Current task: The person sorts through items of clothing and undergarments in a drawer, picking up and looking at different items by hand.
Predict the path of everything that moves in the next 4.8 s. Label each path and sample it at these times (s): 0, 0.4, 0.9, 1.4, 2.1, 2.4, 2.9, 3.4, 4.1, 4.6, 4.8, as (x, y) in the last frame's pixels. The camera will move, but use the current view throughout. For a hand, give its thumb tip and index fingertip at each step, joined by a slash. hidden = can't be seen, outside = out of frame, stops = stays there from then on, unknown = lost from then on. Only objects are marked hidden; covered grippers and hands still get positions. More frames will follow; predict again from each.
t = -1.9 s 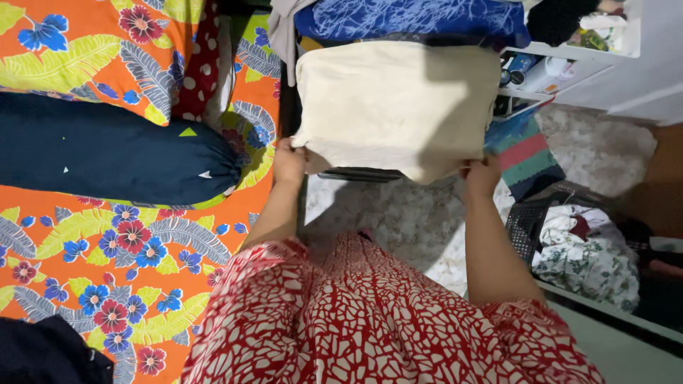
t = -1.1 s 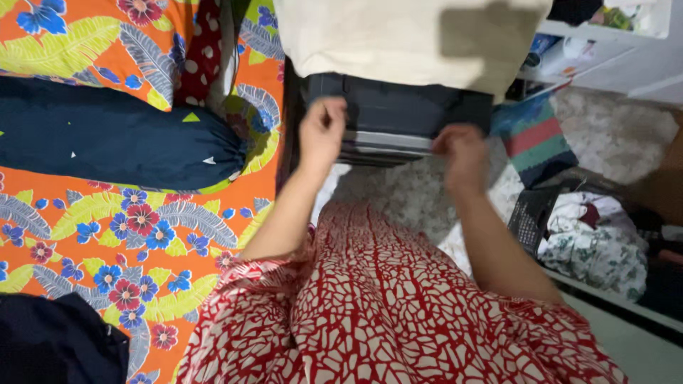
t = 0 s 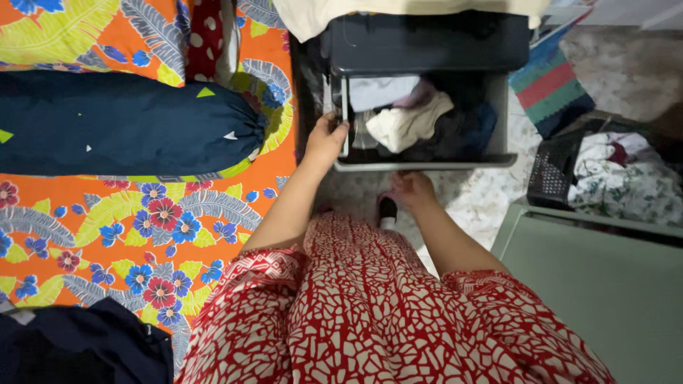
grey plastic drawer: (422, 119) (396, 135) (364, 127) (367, 90) (365, 78) (316, 118) (294, 144) (289, 157) (284, 146) stops
pale blue and grey underwear bunch: (381, 92) (381, 92) (381, 92) (381, 92) (381, 92) (381, 92) (381, 92) (381, 92) (205, 156) (228, 143) (238, 137)
left hand: (344, 123)/(330, 111) (325, 141)/(314, 125) (300, 130)/(289, 126) (299, 133)/(292, 131) (281, 135)/(271, 136) (236, 168)/(225, 174) (226, 200)/(220, 201) (234, 206)/(211, 191) (259, 217)/(258, 196) (260, 204)/(243, 177) (248, 188)/(225, 166)
right hand: (407, 172)/(402, 169) (387, 206)/(381, 207) (434, 128)/(446, 128) (447, 135)/(453, 140) (439, 148)/(445, 157) (394, 166)/(398, 171) (368, 176)/(375, 182) (365, 180)/(372, 170) (257, 177)/(283, 165) (268, 173)/(294, 151) (279, 167)/(297, 149)

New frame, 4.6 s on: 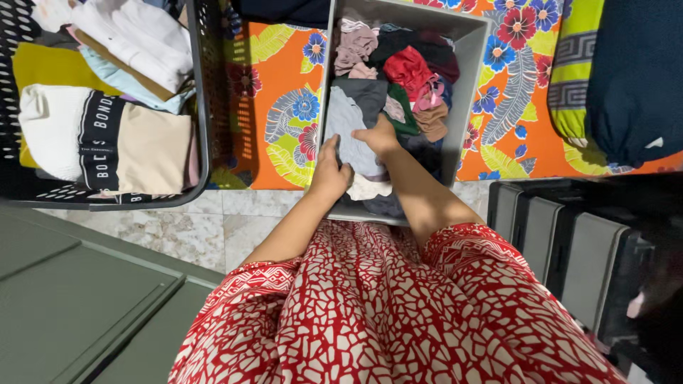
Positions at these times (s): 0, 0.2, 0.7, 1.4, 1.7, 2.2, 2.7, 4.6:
pale blue and grey underwear bunch: (355, 119) (364, 119) (526, 37) (496, 31) (496, 31) (496, 31) hidden hidden
green, pink and red underwear bunch: (414, 94) (414, 94) (414, 94) (362, 81) (379, 94) (589, 48) (488, 101) (488, 101)
left hand: (346, 163)/(335, 135) (340, 148)/(323, 122) (347, 159)/(325, 136) (345, 142)/(331, 121) (353, 130)/(338, 108) (353, 143)/(336, 120) (345, 160)/(330, 141) (351, 168)/(343, 147)
right hand: (353, 131)/(380, 111) (367, 128)/(384, 110) (549, 39)/(558, 31) (373, 101)/(383, 60) (409, 99)/(408, 83) (675, 38)/(656, 26) (479, 108)/(488, 88) unknown

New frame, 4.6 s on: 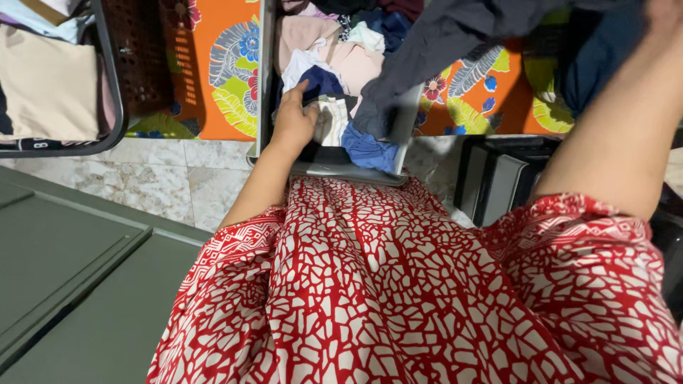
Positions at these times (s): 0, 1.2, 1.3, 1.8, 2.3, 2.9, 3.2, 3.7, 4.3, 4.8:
white striped and navy underwear bunch: (322, 96) (322, 96) (322, 96) (321, 96) (328, 97) (399, 54) (509, 3) (529, 1) outside outside
olive plaid underwear: hidden hidden hidden (305, 115) (311, 123) (321, 95) (323, 21) (334, 11) (377, 38) (496, 11)
left hand: (314, 107)/(305, 81) (309, 119)/(294, 96) (311, 121)/(295, 97) (310, 131)/(289, 101) (312, 136)/(305, 115) (311, 99)/(305, 86) (292, 40)/(287, 27) (297, 29)/(294, 20) (347, 47)/(344, 35) (337, 45)/(331, 20)

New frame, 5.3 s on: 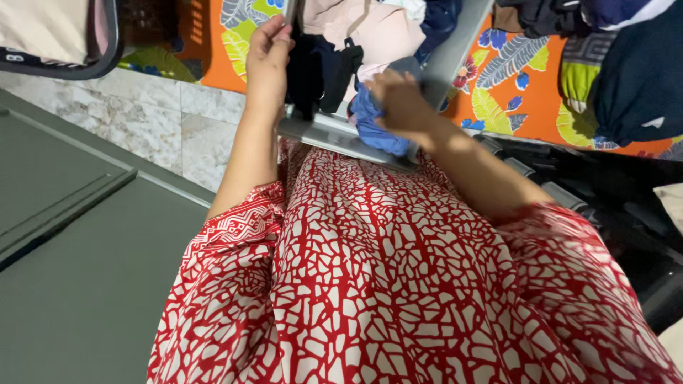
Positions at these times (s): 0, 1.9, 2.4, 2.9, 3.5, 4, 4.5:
blue and slate underwear bunch: (382, 112) hidden hidden hidden hidden outside outside
navy bra: (309, 73) (438, 35) (458, 17) (474, 3) outside (464, 129) (514, 41)
left hand: (284, 37)/(280, 18) (347, 54)/(346, 35) (358, 54)/(357, 34) (361, 55)/(361, 35) (359, 51)/(360, 29) (413, 52)/(425, 22) (359, 39)/(349, 31)

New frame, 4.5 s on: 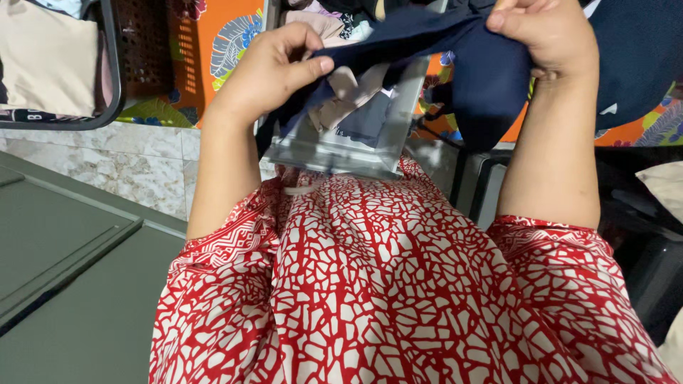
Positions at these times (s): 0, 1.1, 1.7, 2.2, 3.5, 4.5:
navy bra: (454, 59) (446, 59) (476, 44) (437, 49) (382, 43) (442, 13)
beige bra strap: (301, 190) (310, 109) hidden hidden hidden (409, 20)
left hand: (332, 70)/(322, 64) (335, 57)/(333, 53) (283, 23)/(288, 25) outside (363, 57)/(377, 45) (309, 23)/(321, 25)
right hand: (494, 24)/(499, 18) (491, 26)/(467, 3) (521, 7)/outside (521, 11)/(489, 7) unknown

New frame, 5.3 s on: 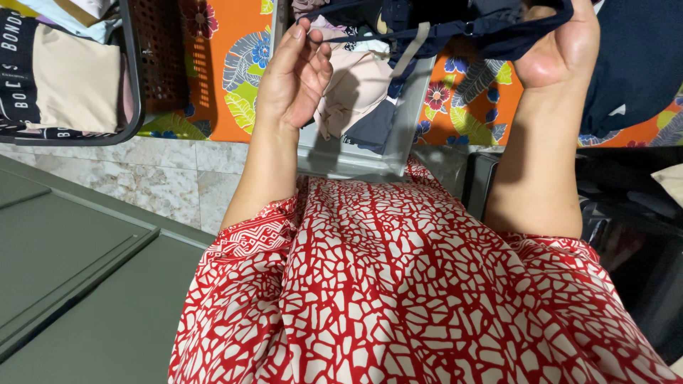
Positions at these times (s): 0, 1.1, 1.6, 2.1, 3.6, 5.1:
navy bra: (459, 27) (468, 33) (448, 40) (487, 25) (506, 29) (434, 28)
beige bra strap: (411, 49) hidden hidden hidden (359, 36) (404, 66)
left hand: (296, 32)/(304, 25) (359, 68)/(357, 53) (432, 90)/(433, 76) (397, 86)/(396, 86) (273, 44)/(271, 50) (394, 77)/(404, 17)

